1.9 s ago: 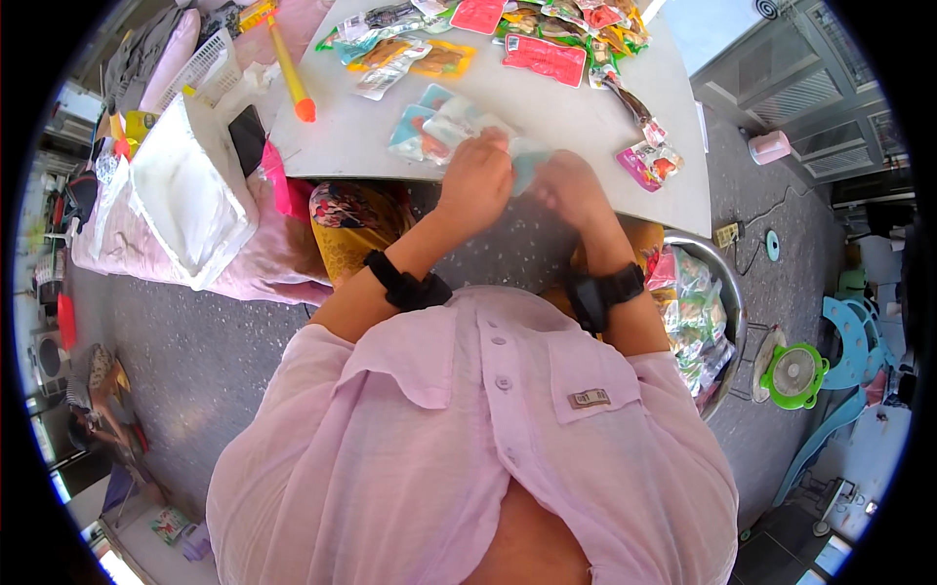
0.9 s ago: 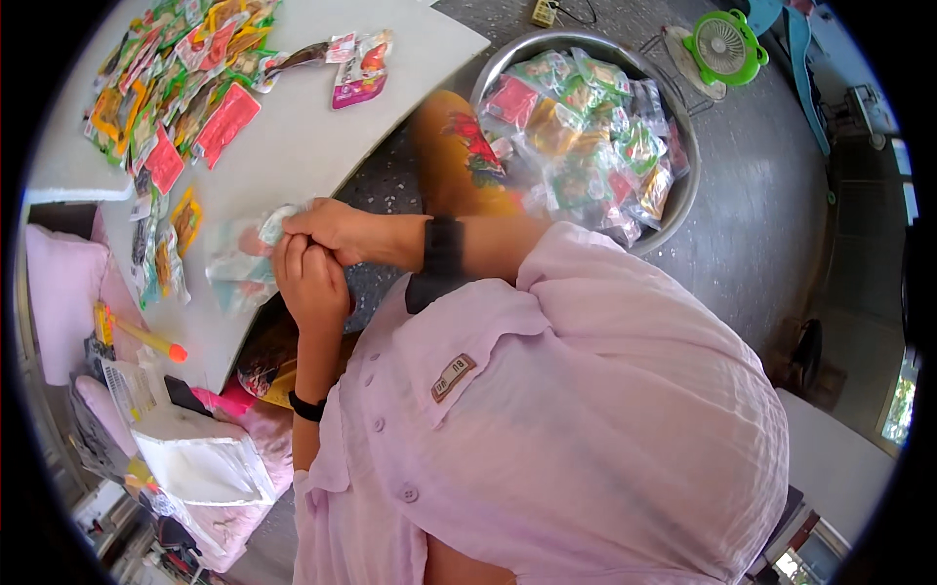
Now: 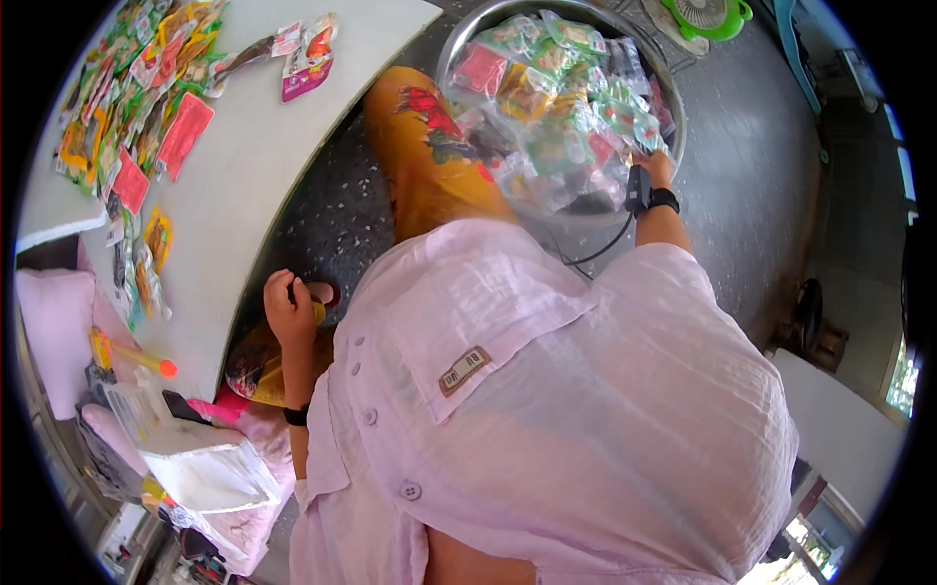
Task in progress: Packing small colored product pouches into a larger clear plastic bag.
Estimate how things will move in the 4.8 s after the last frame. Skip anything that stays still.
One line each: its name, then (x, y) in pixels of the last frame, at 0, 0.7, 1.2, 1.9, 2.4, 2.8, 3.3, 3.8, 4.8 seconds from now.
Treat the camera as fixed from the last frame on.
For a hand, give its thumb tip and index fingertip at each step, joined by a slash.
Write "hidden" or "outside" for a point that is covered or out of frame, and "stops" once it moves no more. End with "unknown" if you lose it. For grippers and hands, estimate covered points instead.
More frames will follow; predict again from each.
clear plastic bag for red pouches: hidden hidden hidden (180, 392) (174, 363) (177, 352) (167, 338) (177, 318) (186, 312)
red pouch: (184, 135) (184, 135) (184, 135) (184, 135) (184, 135) (184, 135) (184, 135) (192, 128) (208, 223)
left hand: (294, 282)/(289, 274) (208, 407)/(200, 410) (233, 454)/(235, 456) (204, 338)/(211, 333) (232, 294)/(227, 295) (218, 291)/(227, 285) (225, 281)/(210, 273) (240, 250)/(231, 243) (242, 229)/(231, 225)
right hand: (636, 157)/(646, 156) (480, 21)/(474, 25) (304, 123)/(299, 120) (213, 304)/(217, 299) (210, 290)/(217, 291) (206, 284)/(218, 281) (213, 251)/(219, 251) (220, 95)/(225, 81) (258, 153)/(254, 156)

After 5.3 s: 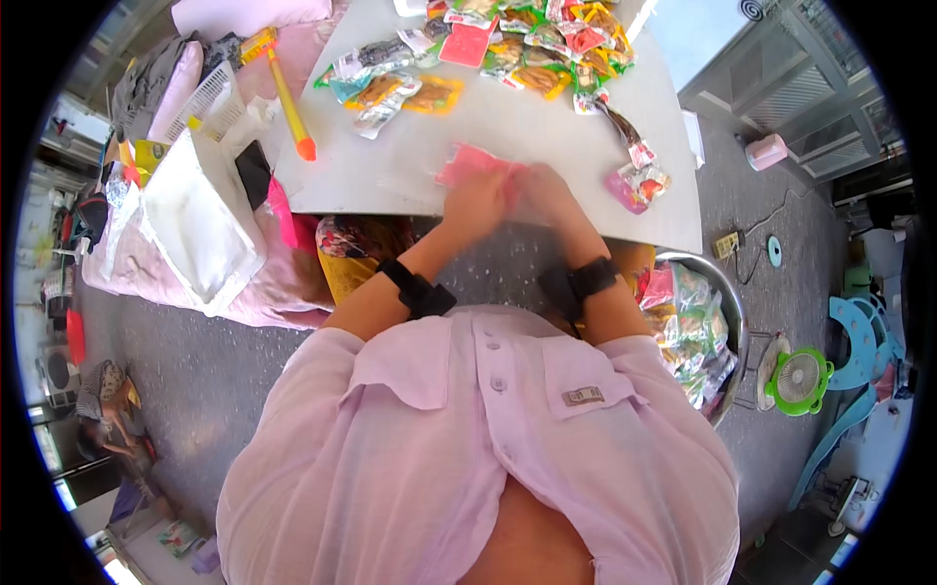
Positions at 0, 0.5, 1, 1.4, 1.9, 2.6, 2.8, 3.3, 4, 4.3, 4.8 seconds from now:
red pouch: (477, 170) (464, 152) stops
red pouch: (466, 44) (466, 44) (467, 49) (487, 54) (529, 157) (537, 200) (528, 201) (478, 184) (428, 178) stops
left hand: (499, 193)/(507, 176) (498, 184)/(502, 177) (451, 64)/(444, 62) (474, 74)/(468, 72) (533, 205)/(533, 196) (490, 196)/(486, 193) (496, 199)/(492, 197) (496, 209)/(492, 206) (492, 218)/(484, 185) (484, 212)/(475, 181) (480, 222)/(479, 207)
right hand: (520, 176)/(522, 183) (529, 174)/(529, 167) (547, 186)/(547, 174) (547, 183)/(549, 172) (555, 175)/(554, 160) (562, 205)/(559, 195) (539, 192)/(534, 185) (520, 194)/(519, 195) (503, 197)/(501, 192) (594, 108)/(591, 110) (560, 44)/(573, 43)

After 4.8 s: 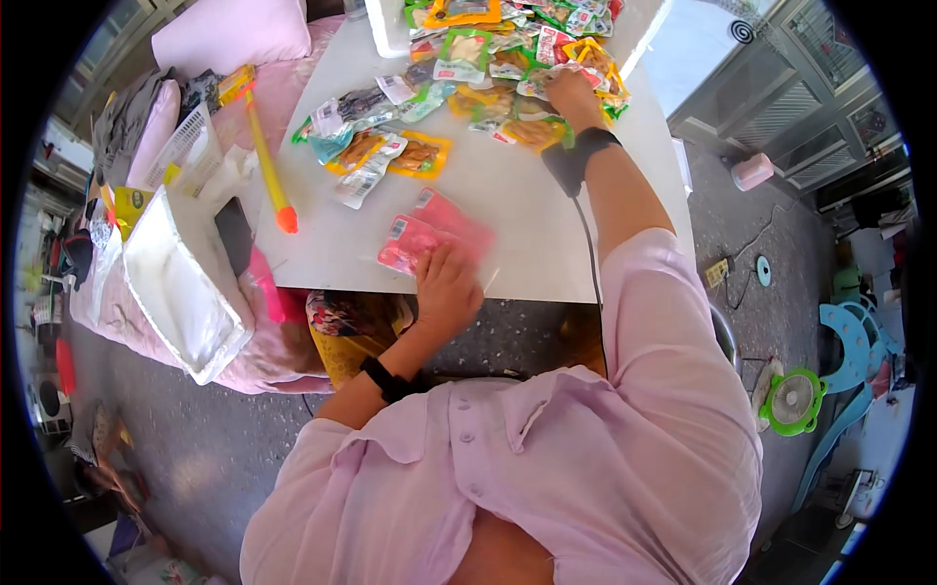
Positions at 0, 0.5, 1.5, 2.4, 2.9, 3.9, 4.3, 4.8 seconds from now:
clear plastic bag for red pouches: (436, 240) (430, 243) (436, 280) (442, 253) (452, 262) (456, 255) (486, 275) (551, 345)
red pouch: (583, 76) (580, 103) (534, 281) (534, 298) (474, 255) hidden hidden hidden
left hand: (472, 287)/(471, 272) (481, 284)/(478, 255) (532, 269)/(532, 248) (482, 276)/(477, 275) (492, 297)/(489, 294) (466, 296)/(477, 284) (451, 237)/(455, 222) (480, 304)/(493, 294)
right hand: (549, 84)/(563, 82) (622, 82)/(619, 79) (573, 291)/(567, 282) (564, 291)/(553, 287) (510, 273)/(508, 272) (525, 270)/(522, 250) (560, 256)/(565, 251) (591, 353)/(590, 339)

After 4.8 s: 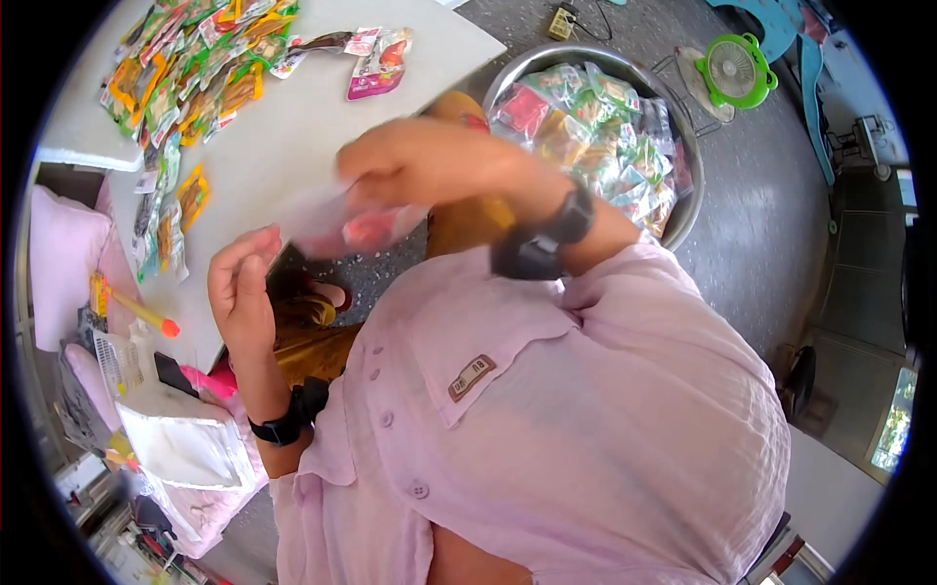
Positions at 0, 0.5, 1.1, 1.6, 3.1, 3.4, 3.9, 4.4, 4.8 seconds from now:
clear plastic bag for red pouches: (348, 222) (603, 104) (608, 92) (586, 125) stops
clear plastic bag: hidden hidden hidden hidden (205, 308) (231, 313) (258, 303) (274, 291) (290, 288)
orange pouch with silver back: (173, 241) (173, 241) (173, 241) (173, 241) (173, 241) (173, 241) (173, 241) (192, 225) (245, 179)
orange pouch: (192, 195) (192, 195) (192, 195) (192, 195) (192, 195) (192, 195) (192, 195) (210, 183) (290, 153)
orange pouch: (156, 255) (156, 255) (156, 255) (156, 255) (156, 255) (156, 255) (156, 255) (171, 239) (211, 193)
left hand: (250, 260)/(254, 243) (307, 260)/(314, 254) (308, 278)/(311, 276) (232, 340)/(231, 337) (247, 286)/(249, 293) (253, 276)/(260, 275) (223, 262)/(231, 255) (201, 196)/(187, 203) (235, 151)/(222, 144)
right hand: (364, 196)/(358, 185) (612, 105)/(610, 107) (633, 120)/(636, 119) (610, 71)/(608, 70) (243, 277)/(249, 275) (241, 263)/(246, 269) (260, 246)/(263, 252) (280, 248)/(281, 255) (298, 250)/(301, 257)

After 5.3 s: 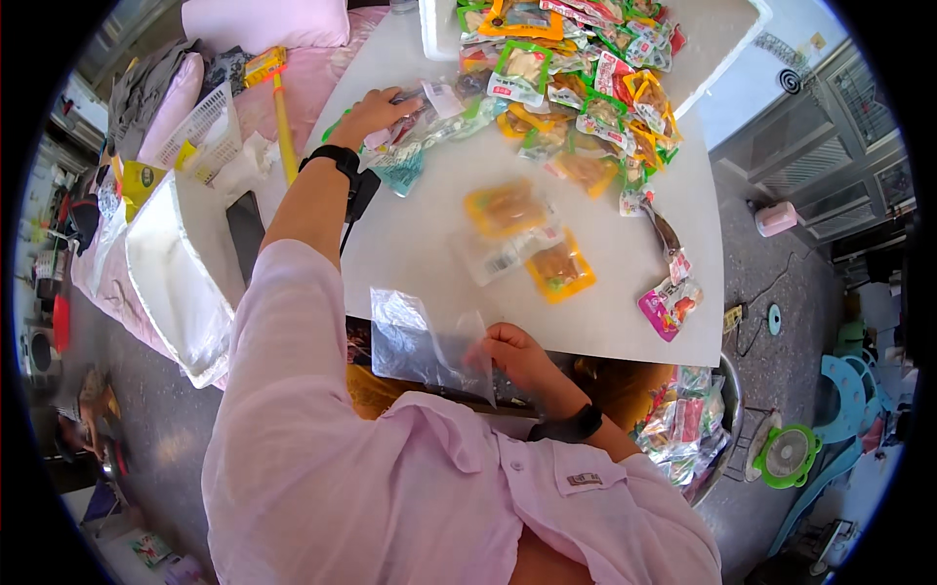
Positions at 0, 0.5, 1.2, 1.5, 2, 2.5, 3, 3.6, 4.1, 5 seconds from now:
clear plastic bag: (430, 344) (442, 345) (435, 299) (433, 297) (435, 300) (404, 273) (378, 246) (377, 250) (372, 253) (380, 249)
orange pouch with silver back: (512, 253) (512, 253) (512, 253) (512, 253) (512, 253) (512, 253) (519, 244) (550, 235) (550, 235) (537, 236)
orange pouch: (504, 208) (504, 208) (504, 208) (504, 208) (504, 208) (504, 208) (504, 208) (504, 208) (504, 208) (540, 243)
bunch of green, teal and dark pouches: (407, 129) (471, 178) (483, 185) stops
magenta and white pouch: (669, 306) (669, 306) (669, 306) (669, 306) (669, 306) (669, 306) (669, 306) (725, 281) (697, 310) (693, 324)
left hand: (418, 107)/(397, 97) (509, 177)/(483, 145) (470, 316)/(459, 306) (464, 307)/(460, 300) (450, 302)/(452, 308) (442, 300)/(436, 294) (417, 268)/(413, 261) (423, 274)/(418, 265) (433, 281)/(422, 267) (443, 280)/(434, 276)
right hand: (485, 343)/(481, 352) (485, 330)/(479, 336) (487, 291)/(476, 294) (483, 288)/(475, 286) (486, 297)/(480, 299) (464, 284)/(459, 289) (531, 252)/(529, 244) (722, 287)/(719, 285) (718, 294)/(729, 288) (554, 235)/(571, 231)

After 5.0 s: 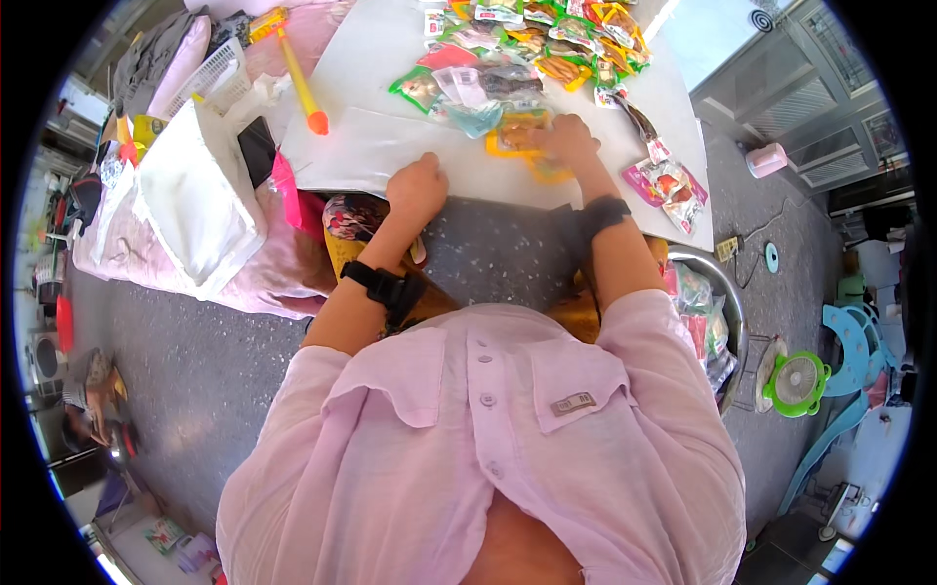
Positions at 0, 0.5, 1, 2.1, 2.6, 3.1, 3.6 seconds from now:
orange pouch with silver back: (521, 133) (505, 146) (484, 169) (476, 176) (475, 183) (514, 166) (505, 169)
right hand: (537, 135)/(554, 134) (534, 138)/(538, 134) (496, 159)/(495, 143) (507, 178)/(493, 166) (510, 181)/(498, 176) (550, 167)/(542, 156) (533, 181)/(530, 165)

